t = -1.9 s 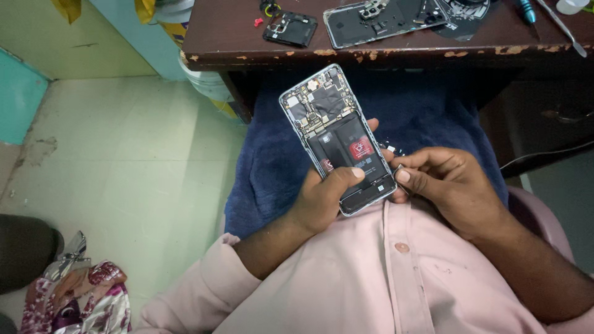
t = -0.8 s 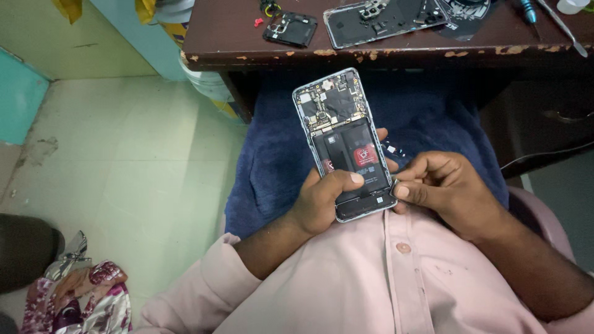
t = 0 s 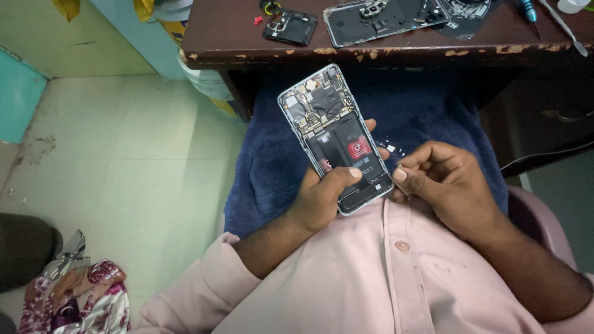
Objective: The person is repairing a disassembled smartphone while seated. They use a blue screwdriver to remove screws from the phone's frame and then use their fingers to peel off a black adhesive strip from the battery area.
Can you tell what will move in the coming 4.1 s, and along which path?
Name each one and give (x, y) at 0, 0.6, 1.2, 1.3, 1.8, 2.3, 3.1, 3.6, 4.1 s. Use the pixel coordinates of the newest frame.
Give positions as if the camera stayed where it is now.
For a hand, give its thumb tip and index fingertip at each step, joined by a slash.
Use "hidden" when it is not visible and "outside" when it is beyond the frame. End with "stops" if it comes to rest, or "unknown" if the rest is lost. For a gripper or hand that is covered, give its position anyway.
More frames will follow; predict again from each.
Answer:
opened smartphone with exposed battery: (335, 138) (336, 138) (345, 143) (347, 143) (331, 137) (325, 139) stops
black speaker cover module: (366, 194) (368, 192) (366, 199) (367, 200) (373, 190) (380, 138) (475, 23) stops
thin metal pry blade: (395, 170) (405, 164) (403, 179) (403, 181) (401, 193) (427, 155) hidden hidden (507, 26)
left hand: (353, 175)/(362, 124) (355, 174)/(364, 124) (357, 179)/(373, 134) (361, 179)/(376, 137) (346, 163)/(360, 124) (338, 159)/(350, 124) stops
right hand: (402, 174)/(401, 173) (405, 171)/(400, 158) (397, 185)/(391, 182) (394, 192)/(392, 186) (381, 203)/(389, 200) (412, 160)/(420, 158) (491, 42)/(498, 30) (495, 35)/(519, 24) (512, 23)/(518, 3)

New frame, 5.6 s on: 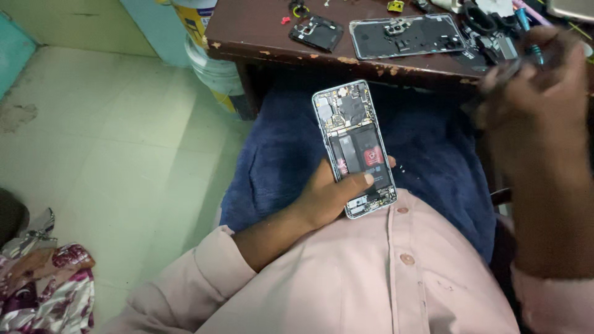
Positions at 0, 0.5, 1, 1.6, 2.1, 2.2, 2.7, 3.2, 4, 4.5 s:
opened smartphone with exposed battery: (354, 148) (363, 153) (358, 149) (367, 152) (368, 153) (370, 155) (362, 153) stops
black flex cable strip: (497, 82) (403, 164) (378, 172) (380, 163) (382, 172) (382, 174) (390, 174) (381, 172) (375, 168) (374, 169)
left hand: (367, 178)/(380, 150) (379, 187)/(388, 164) (370, 165)/(382, 158) (382, 181)/(389, 167) (383, 188)/(389, 163) (384, 189)/(388, 165) (379, 178)/(384, 163) (382, 186)/(383, 165) (382, 191)/(383, 163) (379, 187)/(383, 161)
right hand: (495, 87)/(531, 42) (423, 153)/(427, 146) (385, 187)/(398, 186) (382, 171)/(382, 160) (383, 158)/(379, 145) (383, 158)/(382, 145) (397, 160)/(397, 161) (384, 162)/(392, 166) (377, 168)/(378, 168) (380, 168)/(395, 144)

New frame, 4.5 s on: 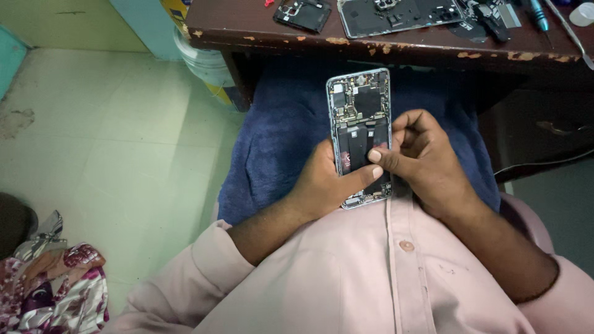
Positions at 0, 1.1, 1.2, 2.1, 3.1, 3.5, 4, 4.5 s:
black flex cable strip: (371, 153) (371, 154) (371, 154) (372, 154) (374, 156) (358, 144) (356, 144) (362, 147)
left hand: (376, 172)/(380, 145) (373, 169)/(376, 141) (372, 169)/(375, 143) (374, 169)/(375, 147) (376, 172)/(379, 147) (364, 156)/(367, 134) stops
right hand: (377, 152)/(393, 127) (371, 131)/(375, 115) (373, 133)/(374, 116) (373, 123)/(370, 118) (372, 125)/(370, 115) (376, 155)/(368, 142) (385, 185)/(372, 144) (383, 188)/(371, 147)

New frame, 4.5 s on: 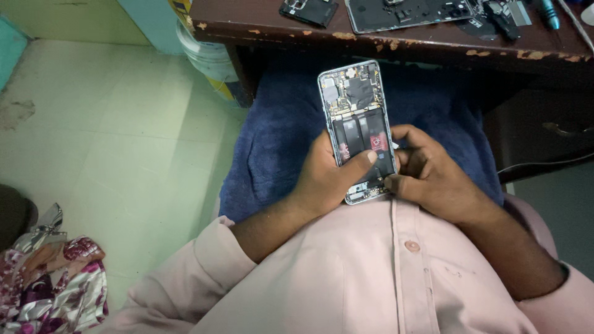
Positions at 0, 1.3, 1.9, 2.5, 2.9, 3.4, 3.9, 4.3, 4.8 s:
left hand: (371, 155)/(372, 130) (379, 160)/(377, 137) (378, 158)/(374, 131) (379, 161)/(376, 134) (369, 152)/(360, 127) (371, 148)/(362, 128) (370, 150)/(362, 128) (373, 150)/(369, 133) (376, 153)/(371, 133)
right hand: (387, 184)/(375, 143) (387, 184)/(375, 145) (390, 183)/(375, 144) (388, 185)/(378, 148) (384, 180)/(372, 149) (388, 173)/(375, 174) (390, 169)/(375, 170) (397, 172)/(375, 166) (386, 173)/(370, 171)

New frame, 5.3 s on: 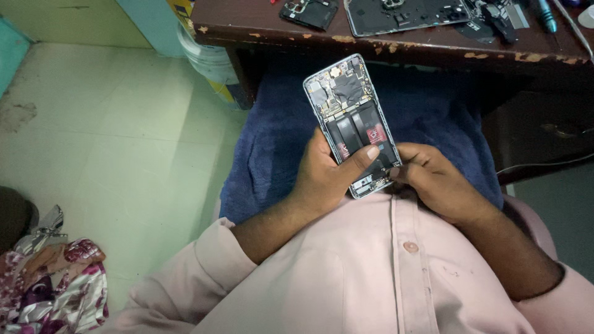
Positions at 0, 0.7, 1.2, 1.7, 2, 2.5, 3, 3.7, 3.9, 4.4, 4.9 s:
opened smartphone with exposed battery: (353, 125) (348, 127) (355, 127) (355, 127) (356, 128) (351, 120) (353, 113) stops
black speaker cover module: (502, 26) (502, 26) (502, 26) (510, 38) (513, 25) (467, 96) (380, 162) (379, 166) stops
black flex cable strip: (364, 137) (357, 136) (362, 137) (362, 136) (362, 138) (360, 133) (363, 125) (369, 127) stops
left hand: (374, 150)/(367, 130) (364, 142)/(359, 122) (362, 141)/(361, 115) (361, 142)/(360, 117) (361, 146)/(359, 120) (348, 151)/(339, 110) (355, 171)/(344, 104) (374, 173)/(356, 107) (373, 174)/(354, 108) (370, 171)/(352, 108) (364, 171)/(353, 109)
right hand: (392, 172)/(370, 166) (399, 152)/(389, 146) (491, 88)/(511, 19) (506, 64)/(518, 40) (532, 40)/(536, 41) (500, 111)/(501, 114) (412, 151)/(405, 145) (405, 156)/(401, 156) stops

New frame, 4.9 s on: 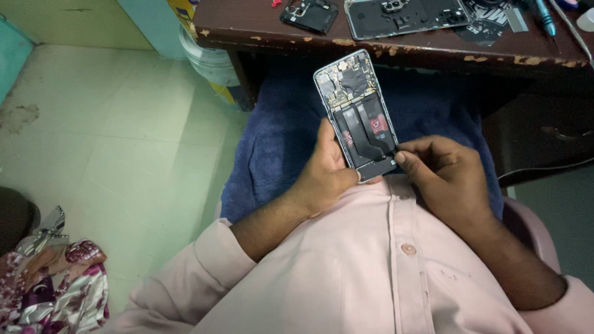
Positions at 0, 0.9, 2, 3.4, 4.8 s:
opened smartphone with exposed battery: (356, 116) (357, 117) (356, 119) (369, 119) (362, 118)
black flex cable strip: (368, 129) (368, 129) (365, 130) (377, 136) (367, 135)
left hand: (363, 172)/(352, 110) (365, 175)/(356, 113) (361, 160)/(351, 111) (366, 174)/(366, 114) (376, 171)/(359, 117)
right hand: (400, 158)/(397, 154) (400, 157)/(400, 150) (392, 164)/(388, 152) (395, 169)/(382, 160) (405, 167)/(383, 177)

